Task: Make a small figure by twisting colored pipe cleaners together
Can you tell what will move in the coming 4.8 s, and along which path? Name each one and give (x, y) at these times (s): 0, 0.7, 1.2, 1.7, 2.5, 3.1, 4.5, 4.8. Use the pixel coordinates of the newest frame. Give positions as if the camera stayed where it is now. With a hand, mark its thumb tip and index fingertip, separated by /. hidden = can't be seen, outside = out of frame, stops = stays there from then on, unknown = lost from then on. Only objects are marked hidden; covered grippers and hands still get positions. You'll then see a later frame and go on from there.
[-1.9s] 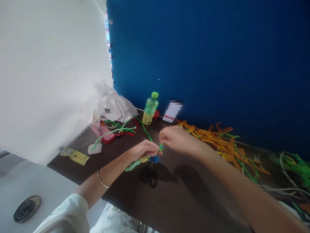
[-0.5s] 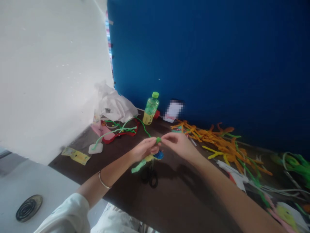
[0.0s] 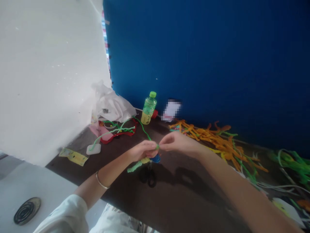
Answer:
pipe cleaner figure with blue head and green limbs: (147, 159) (145, 154) (144, 159) (145, 160) (158, 146) (157, 145) (165, 150) (162, 150)
left hand: (157, 145)/(151, 152) (156, 144)/(155, 150) (153, 142)/(148, 149) (154, 139)/(153, 146) (159, 149)/(160, 144) (160, 154)/(160, 147) (162, 157)/(162, 150) (163, 154)/(160, 150)
right hand: (160, 147)/(160, 150) (159, 141)/(157, 144) (160, 146)/(153, 144) (160, 143)/(155, 138) (171, 147)/(172, 145) (164, 152)/(162, 151) (165, 154)/(162, 152) (161, 156)/(160, 151)

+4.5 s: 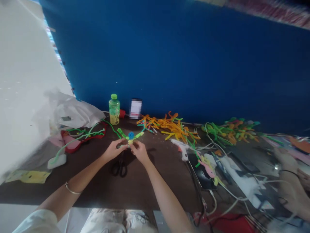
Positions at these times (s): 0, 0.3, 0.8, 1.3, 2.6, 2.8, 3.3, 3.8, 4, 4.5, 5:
pipe cleaner figure with blue head and green limbs: (130, 142) (127, 142) (125, 142) (125, 142) (128, 143) (126, 144) (126, 146) (126, 146) (128, 145) (128, 145) (145, 135)
left hand: (127, 147)/(128, 142) (127, 145)/(127, 143) (126, 146)/(124, 146) (126, 146)/(124, 142) (124, 146)/(127, 143) (124, 146)/(126, 143) (126, 145)/(126, 147) (126, 143)/(125, 147) (127, 142)/(127, 145) (125, 144)/(125, 143) (126, 143)/(125, 135)
right hand: (130, 144)/(129, 144) (128, 147)/(127, 144) (128, 149)/(124, 147) (131, 149)/(128, 147) (138, 138)/(139, 138) (138, 139)/(139, 139) (136, 140)/(136, 141) (130, 144)/(132, 142) (128, 145)/(129, 145) (128, 145)/(130, 145) (140, 140)/(141, 138)

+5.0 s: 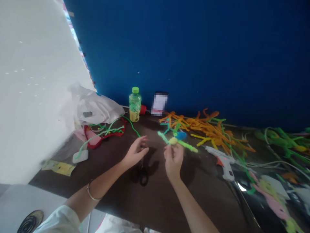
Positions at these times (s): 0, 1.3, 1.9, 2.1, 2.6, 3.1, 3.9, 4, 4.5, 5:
pipe cleaner figure with blue head and green limbs: (173, 140) (157, 142) (161, 137) (175, 142) (165, 132) (169, 137) (161, 134) (159, 135) (167, 133) (169, 132)
left hand: (149, 148)/(148, 137) (147, 147)/(152, 144) (155, 140)/(158, 140) (158, 143)/(161, 141) (157, 142)/(159, 139) (158, 145)/(161, 142) (157, 136)/(160, 135) (158, 136)/(160, 134) (166, 134)/(163, 131) (171, 133)/(169, 132)
right hand: (167, 146)/(168, 144) (162, 150)/(158, 148) (167, 143)/(164, 143) (170, 143)/(166, 143) (168, 142)/(165, 140) (168, 144)/(166, 142) (168, 143)/(163, 142) (167, 143)/(162, 143) (165, 144)/(166, 140) (164, 145)/(163, 142)

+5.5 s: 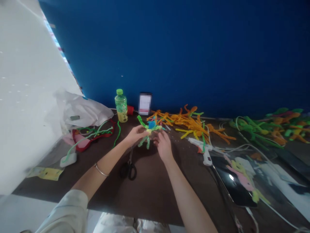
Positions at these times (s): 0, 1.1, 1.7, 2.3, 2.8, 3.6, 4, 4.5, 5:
pipe cleaner figure with blue head and green limbs: (149, 131) (166, 122) (187, 122) (187, 121) (189, 133) (148, 131) (144, 133) (136, 131) (138, 133)
left hand: (149, 133)/(150, 129) (155, 139)/(154, 128) (151, 138)/(151, 137) (150, 138)/(150, 137) (150, 138)/(150, 137) (142, 133)/(148, 130) (146, 134)/(146, 131) (139, 127)/(140, 127) (142, 133)/(143, 123)
right hand: (159, 134)/(159, 129) (173, 131)/(171, 129) (178, 132)/(177, 131) (178, 132)/(177, 130) (171, 135)/(175, 137) (152, 144)/(152, 141) (153, 140)/(152, 141) (161, 134)/(159, 133) (166, 121)/(166, 118)

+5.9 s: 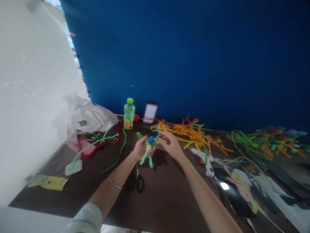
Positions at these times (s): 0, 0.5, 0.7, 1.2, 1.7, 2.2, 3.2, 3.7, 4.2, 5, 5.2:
pipe cleaner figure with blue head and green limbs: (149, 147) (153, 147) (152, 146) (151, 147) (145, 139) (141, 133) (147, 134) stops
orange pipe cleaner figure: hidden hidden hidden hidden (164, 128) (163, 126) (156, 129) (142, 127) (142, 126) (144, 131) (142, 131)
orange pipe cleaner figure: hidden hidden hidden hidden hidden hidden hidden (162, 123) (163, 123) (147, 130) (146, 130)
left hand: (148, 136)/(157, 141) (157, 147)/(158, 147) stops
right hand: (160, 138)/(158, 132) (158, 142)/(159, 140) (156, 143)/(157, 141) (155, 142)/(157, 141) (185, 141)/(183, 140) (169, 128)/(169, 129) (157, 131)/(156, 135) (163, 125)/(162, 126) (165, 120)/(163, 123) (152, 139)/(148, 135) (154, 140)/(151, 134)

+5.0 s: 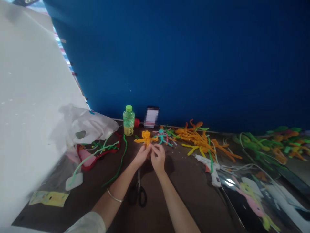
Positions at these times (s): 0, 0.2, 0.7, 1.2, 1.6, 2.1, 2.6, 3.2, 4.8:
orange pipe cleaner figure: (145, 139) (143, 140) (142, 138) (142, 138) (142, 137) (138, 137) (137, 137) (138, 138) (141, 142)
orange pipe cleaner figure: (148, 138) (146, 139) (146, 137) (145, 139) (145, 137) (141, 135) (140, 135) (141, 137) (144, 140)
green pipe cleaner figure with pink legs: (168, 136) (168, 136) (169, 136) (149, 137) (149, 138) (146, 137) (145, 137) (143, 136) (147, 136)
teal pipe cleaner figure: (162, 137) (162, 137) (162, 137) (162, 137) (162, 137) (162, 137) (169, 136) (147, 137) (151, 135)
orange pipe cleaner figure with pale pink arms: hidden hidden hidden (172, 133) (172, 133) (172, 133) (172, 133) (172, 133) (153, 143)
left hand: (151, 145)/(152, 144) (150, 144)/(151, 144) (148, 142)/(145, 146) (143, 139)/(150, 141) (148, 144)/(149, 142) (148, 142)/(147, 145) (146, 141)/(146, 143) (152, 145)/(152, 144) (155, 149)/(154, 144)
right hand: (154, 149)/(149, 144) (155, 149)/(152, 143) (165, 144)/(167, 139) (162, 149)/(157, 145) (158, 151)/(153, 152) (166, 147)/(164, 143) (172, 146)/(172, 143) (159, 149)/(154, 146) (154, 151)/(149, 145)

